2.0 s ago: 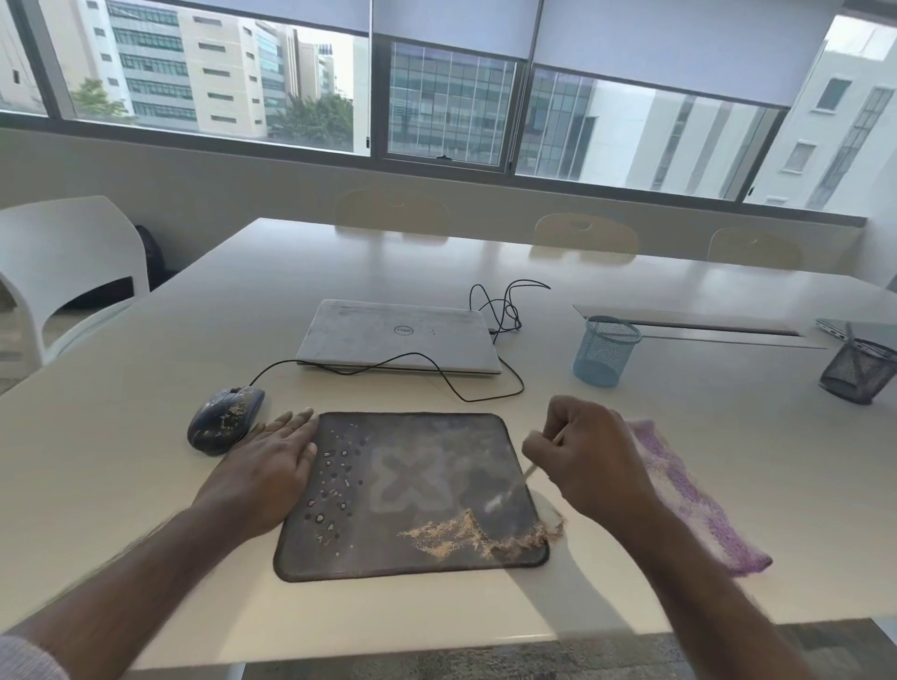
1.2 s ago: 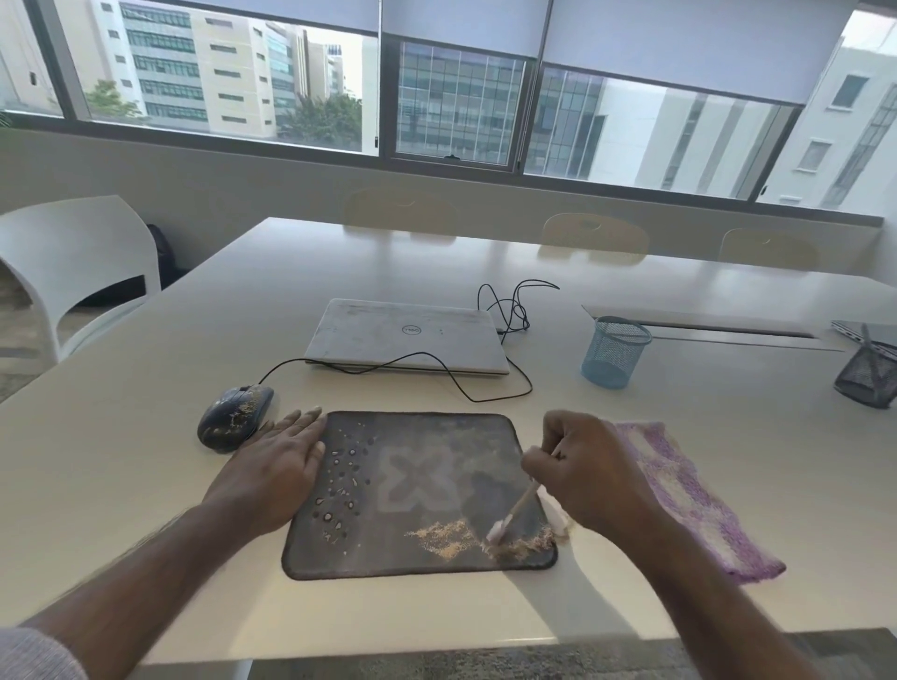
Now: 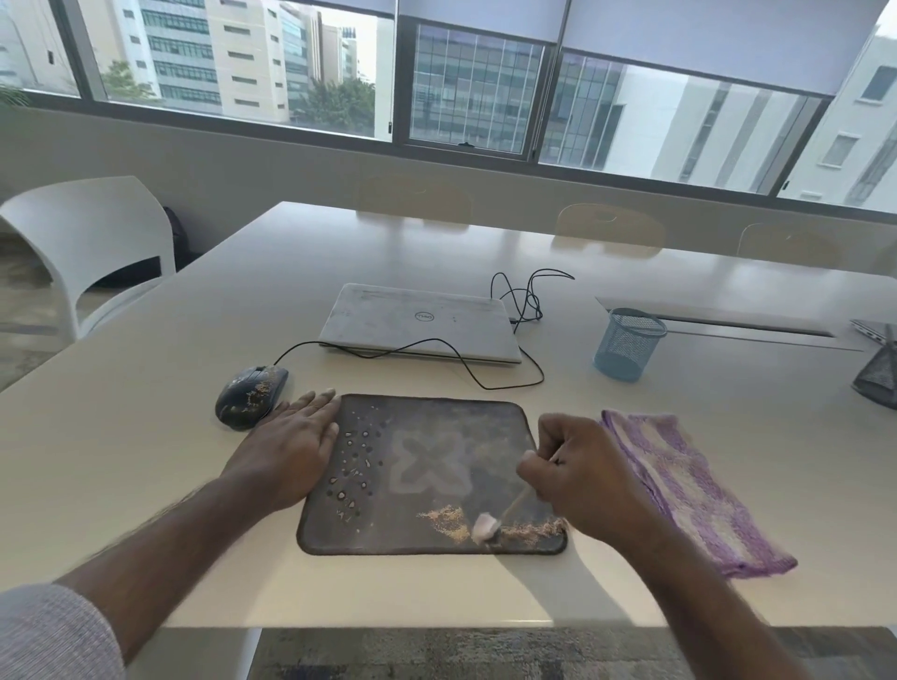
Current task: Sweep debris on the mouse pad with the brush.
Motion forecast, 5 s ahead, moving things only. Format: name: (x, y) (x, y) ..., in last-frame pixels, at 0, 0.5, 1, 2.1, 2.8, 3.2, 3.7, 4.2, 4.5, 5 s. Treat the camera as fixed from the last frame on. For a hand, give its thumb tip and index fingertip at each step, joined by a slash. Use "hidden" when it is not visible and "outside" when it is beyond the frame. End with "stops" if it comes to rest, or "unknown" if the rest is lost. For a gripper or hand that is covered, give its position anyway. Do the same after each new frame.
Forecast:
small wooden-handled brush: (519, 498) (518, 484) (496, 464) (463, 500) (483, 477) (466, 451) (421, 477) (449, 509) (437, 490) (493, 506)
right hand: (523, 461)/(545, 467) (517, 440)/(542, 449) (500, 425)/(526, 440) (467, 456)/(497, 465) (484, 437)/(515, 450) (462, 436)/(481, 438) (421, 477)/(432, 481) (450, 503)/(470, 508) (428, 492)/(432, 498) (485, 491)/(509, 504)

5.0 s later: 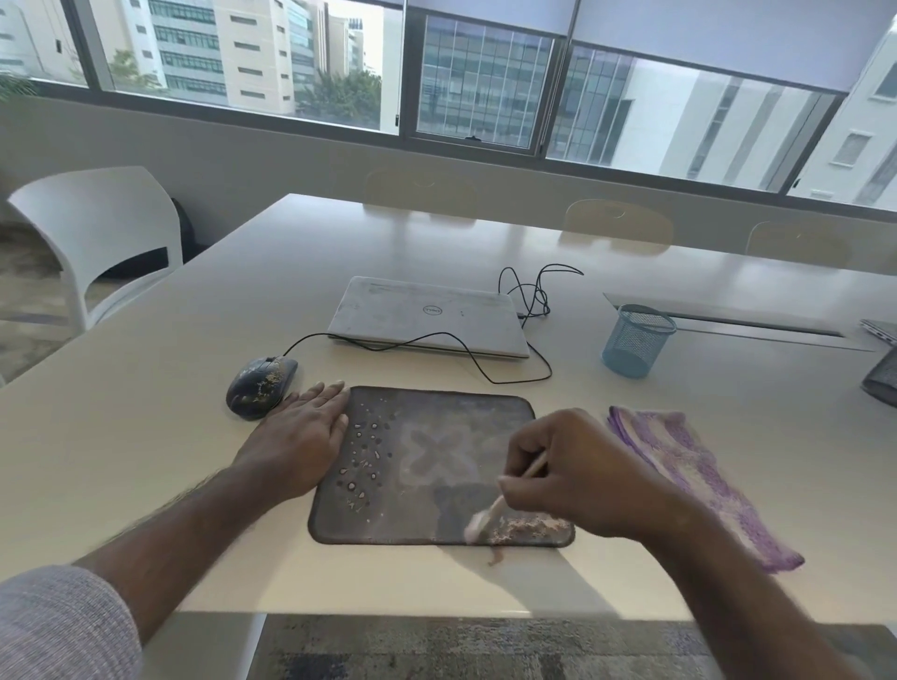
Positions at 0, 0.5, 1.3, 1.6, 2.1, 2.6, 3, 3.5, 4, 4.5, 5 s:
small wooden-handled brush: (505, 498) (520, 497) (534, 508) (534, 482) (557, 490) (573, 500) (591, 521) (593, 510) (607, 516) (614, 512) (606, 511)
right hand: (497, 483)/(521, 497) (510, 480)/(538, 499) (522, 499)/(559, 515) (528, 473)/(554, 490) (547, 482)/(574, 495) (562, 486)/(592, 502) (582, 503)/(620, 516) (586, 493)/(627, 508) (597, 497)/(632, 514) (604, 491)/(642, 508) (593, 489)/(632, 511)

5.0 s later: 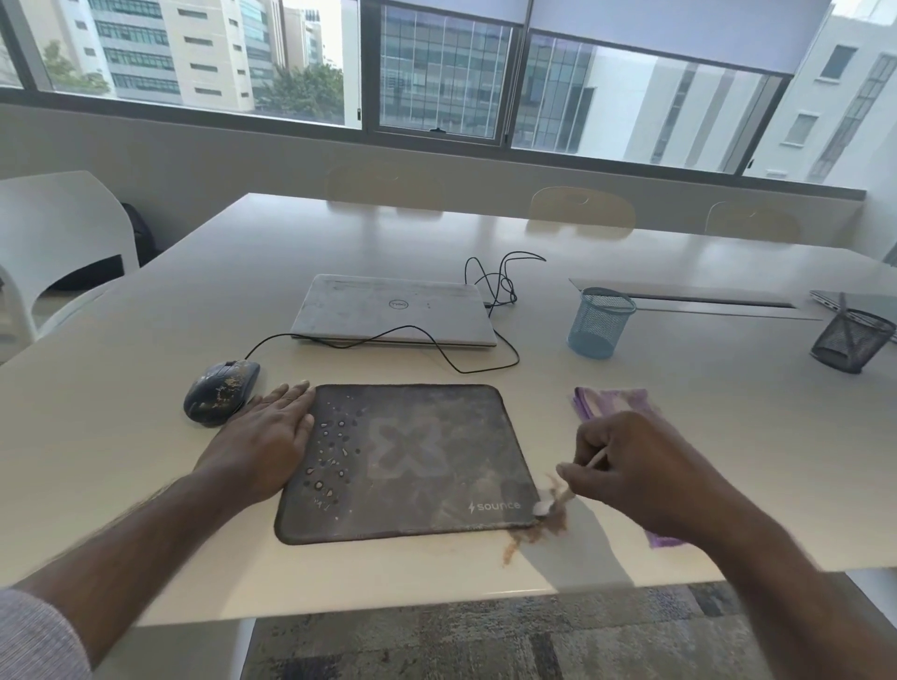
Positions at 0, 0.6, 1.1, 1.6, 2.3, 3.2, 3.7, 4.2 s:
small wooden-handled brush: (568, 488) (535, 435) (539, 423) (517, 456) (517, 492) (485, 452) (478, 444) (468, 445)
right hand: (555, 467)/(592, 486) (523, 441)/(528, 436) (532, 424)/(534, 420) (509, 460)/(513, 463) (506, 490)/(512, 490) (473, 455)/(475, 458) (463, 448)/(462, 451) (455, 443)/(453, 445)

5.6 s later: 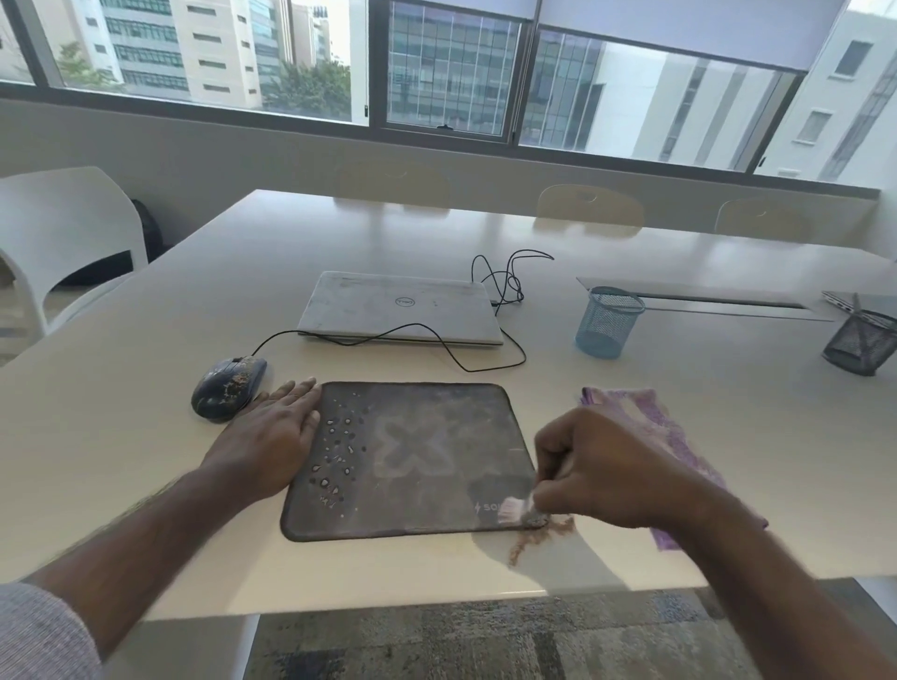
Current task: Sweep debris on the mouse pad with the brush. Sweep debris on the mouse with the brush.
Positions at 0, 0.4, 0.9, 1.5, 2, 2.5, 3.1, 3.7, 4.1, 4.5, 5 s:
small wooden-handled brush: (533, 502) (542, 476) (560, 475) (518, 418) (524, 417) (520, 407) (555, 378) (564, 348) (522, 335) (430, 321) (350, 324)
left hand: (315, 406)/(316, 374) (314, 406)/(315, 375) (314, 406)/(315, 374) (314, 406)/(316, 374) (314, 405)/(316, 374) (314, 405)/(316, 373) (315, 405)/(316, 373) (315, 402)/(314, 368) (316, 401)/(314, 368) (319, 395)/(322, 363) (202, 414)/(168, 320)
right hand: (541, 498)/(554, 494) (545, 476)/(554, 479) (568, 474)/(577, 476) (536, 396)/(536, 403) (541, 393)/(542, 400) (536, 380)/(536, 388) (565, 352)/(570, 363) (576, 349)/(576, 336) (533, 334)/(530, 328) (451, 323)/(447, 317) (363, 320)/(371, 296)

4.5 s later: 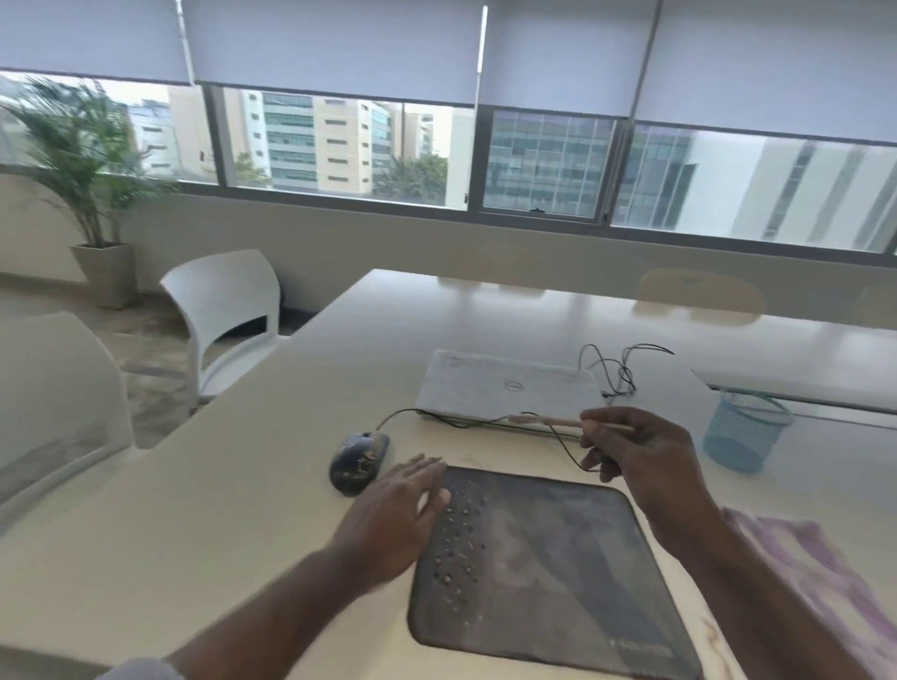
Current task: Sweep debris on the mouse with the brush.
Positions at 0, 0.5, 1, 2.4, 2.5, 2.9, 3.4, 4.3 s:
small wooden-handled brush: (563, 422) (485, 419) (446, 411) (401, 437) (394, 434) (388, 446) (399, 440) (379, 456)
left hand: (445, 483)/(447, 449) (343, 488)/(321, 395) (351, 504)/(344, 398) (355, 496)/(352, 408) stops
right hand: (585, 427)/(582, 421) (498, 415)/(506, 393) (456, 408)/(464, 385) (414, 430)/(416, 419) (411, 430)/(410, 418) (405, 438)/(406, 428) (413, 433)/(414, 426) (395, 446)/(399, 440)

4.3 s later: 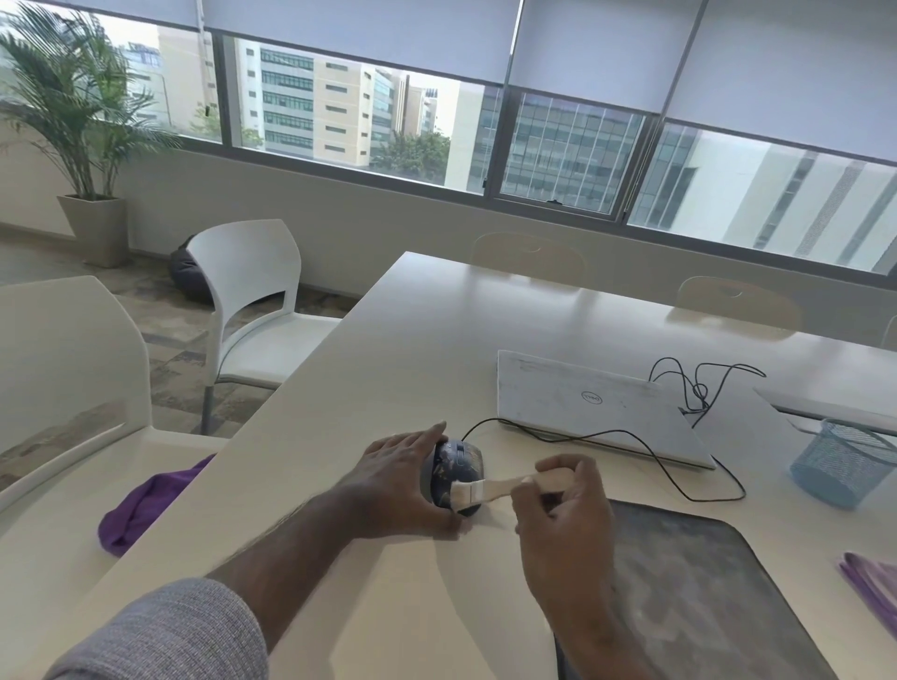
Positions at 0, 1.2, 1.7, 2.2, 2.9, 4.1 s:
small wooden-handled brush: (513, 487) (540, 464) (528, 449) (541, 448) (534, 441) (513, 433)
right hand: (529, 475)/(542, 471) (547, 455)/(561, 449) (546, 448)/(555, 435) (548, 441)/(559, 433) (540, 430)/(556, 425) (524, 424)/(533, 418)

